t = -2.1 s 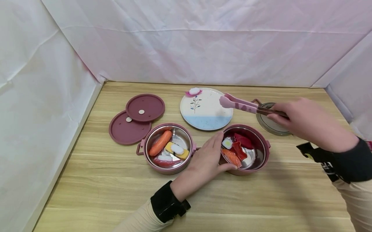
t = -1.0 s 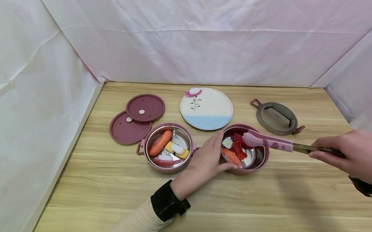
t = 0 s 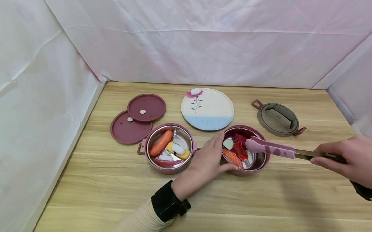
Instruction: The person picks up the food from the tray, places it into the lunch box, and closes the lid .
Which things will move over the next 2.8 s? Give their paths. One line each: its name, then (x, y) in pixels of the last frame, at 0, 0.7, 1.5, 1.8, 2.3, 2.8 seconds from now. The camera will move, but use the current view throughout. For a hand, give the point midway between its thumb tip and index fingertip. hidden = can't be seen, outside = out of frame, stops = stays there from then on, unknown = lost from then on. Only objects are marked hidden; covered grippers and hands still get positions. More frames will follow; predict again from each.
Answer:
pink-tipped metal tongs: (295, 153) (295, 153) (289, 141) (284, 134) (265, 114) (242, 95)
right hand: (314, 163) (314, 163) (307, 150) (303, 143) (281, 123) (255, 103)

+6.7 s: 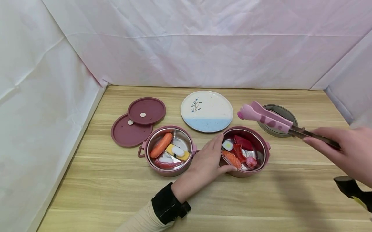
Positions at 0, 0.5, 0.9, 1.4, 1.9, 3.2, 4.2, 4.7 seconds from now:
pink-tipped metal tongs: (290, 130) (303, 153) (301, 157) (298, 161) (298, 157) (266, 120) (258, 122) (254, 125)
magenta and white sushi: (242, 115) (248, 138) (248, 143) (248, 149) stops
right hand: (310, 140) (325, 163) unknown

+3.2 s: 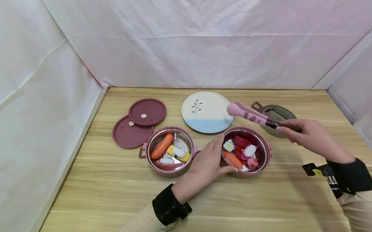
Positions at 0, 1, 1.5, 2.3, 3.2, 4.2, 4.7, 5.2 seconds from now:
pink-tipped metal tongs: (266, 121) (259, 123) (255, 126) (253, 128) stops
right hand: (281, 131) (271, 130) (268, 133) (266, 137) (265, 138) (262, 140) (260, 147) (259, 150)

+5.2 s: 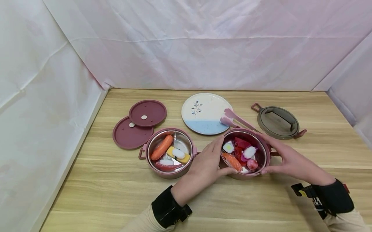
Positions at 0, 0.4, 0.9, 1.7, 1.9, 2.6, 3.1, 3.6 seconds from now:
round purple inner lid: (148, 113) (148, 113) (148, 113) (148, 113) (148, 113) (148, 113) (147, 111) (153, 104)
left hand: (230, 153) (230, 151) (184, 121) (133, 101) (131, 104) (131, 109) (130, 102) (134, 95)

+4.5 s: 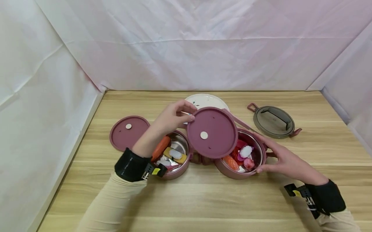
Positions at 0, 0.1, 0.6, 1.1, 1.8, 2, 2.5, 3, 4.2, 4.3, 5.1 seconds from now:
round purple inner lid: hidden (217, 135) (231, 149) (237, 152) (241, 150) stops

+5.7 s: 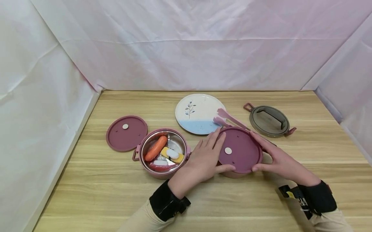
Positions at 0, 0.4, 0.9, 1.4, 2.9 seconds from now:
left hand: (230, 151) (206, 143) (154, 150) (151, 153) (116, 126)
right hand: (252, 150) (252, 150) (252, 150) (252, 149) (177, 154)

